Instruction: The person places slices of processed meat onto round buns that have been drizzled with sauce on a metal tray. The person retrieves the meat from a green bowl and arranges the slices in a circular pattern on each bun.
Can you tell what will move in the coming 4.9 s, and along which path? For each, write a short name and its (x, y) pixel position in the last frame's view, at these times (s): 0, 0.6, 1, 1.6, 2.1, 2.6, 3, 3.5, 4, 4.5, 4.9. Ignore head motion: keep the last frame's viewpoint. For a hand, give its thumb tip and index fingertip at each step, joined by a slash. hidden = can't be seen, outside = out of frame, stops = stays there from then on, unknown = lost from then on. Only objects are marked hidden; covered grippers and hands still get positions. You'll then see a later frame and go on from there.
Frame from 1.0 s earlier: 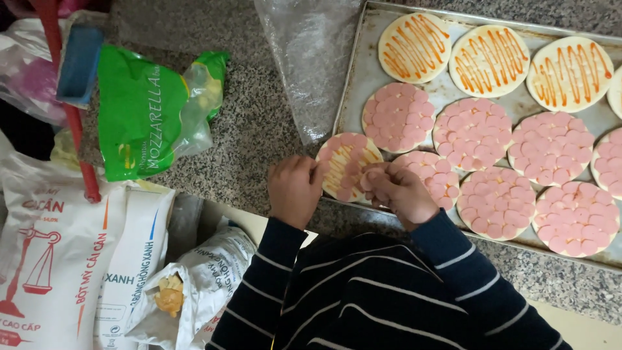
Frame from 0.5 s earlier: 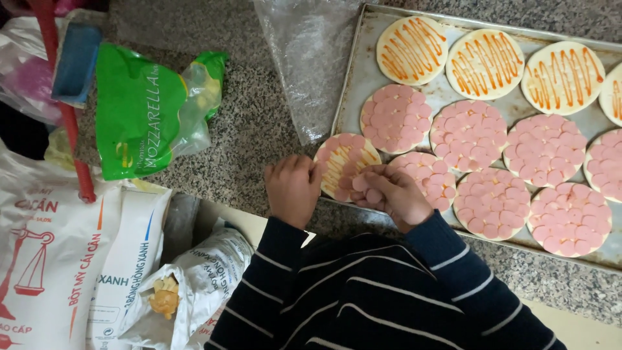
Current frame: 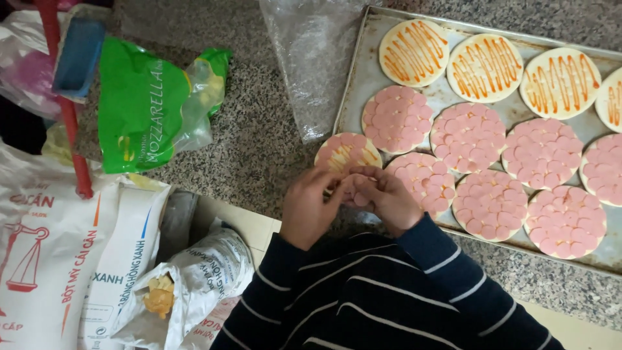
handful of pink meat slices: (358, 192) (364, 189) (363, 188) (361, 196) (370, 187) (368, 187) (365, 192) (366, 188) (374, 180) (377, 178) (376, 185)
left hand: (349, 182)/(341, 182) (326, 177)/(320, 179) (321, 170)/(315, 177) (352, 187)/(347, 185) (331, 186)/(326, 189) (327, 185)/(320, 191) (359, 182)/(358, 174) (361, 178)/(356, 178) (349, 155)/(343, 154) (344, 143)/(335, 144) (375, 165)/(362, 168)
right hand: (353, 176)/(348, 168) (360, 175)/(354, 169) (357, 175)/(354, 170) (357, 179)/(352, 180) (372, 176)/(368, 171) (366, 178)/(365, 172) (360, 181)/(358, 176) (365, 176)/(361, 173) (379, 169)/(374, 167) (380, 164)/(373, 165) (377, 169)/(371, 168)

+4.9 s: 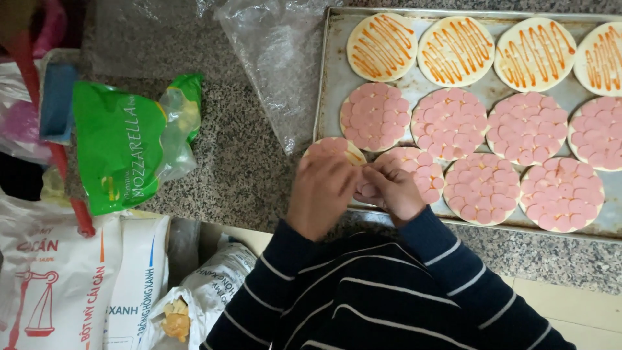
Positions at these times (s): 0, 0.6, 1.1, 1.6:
left hand: (356, 169)/(344, 173) (311, 165)/(309, 164) (323, 164)/(315, 167) (333, 173)/(332, 173)

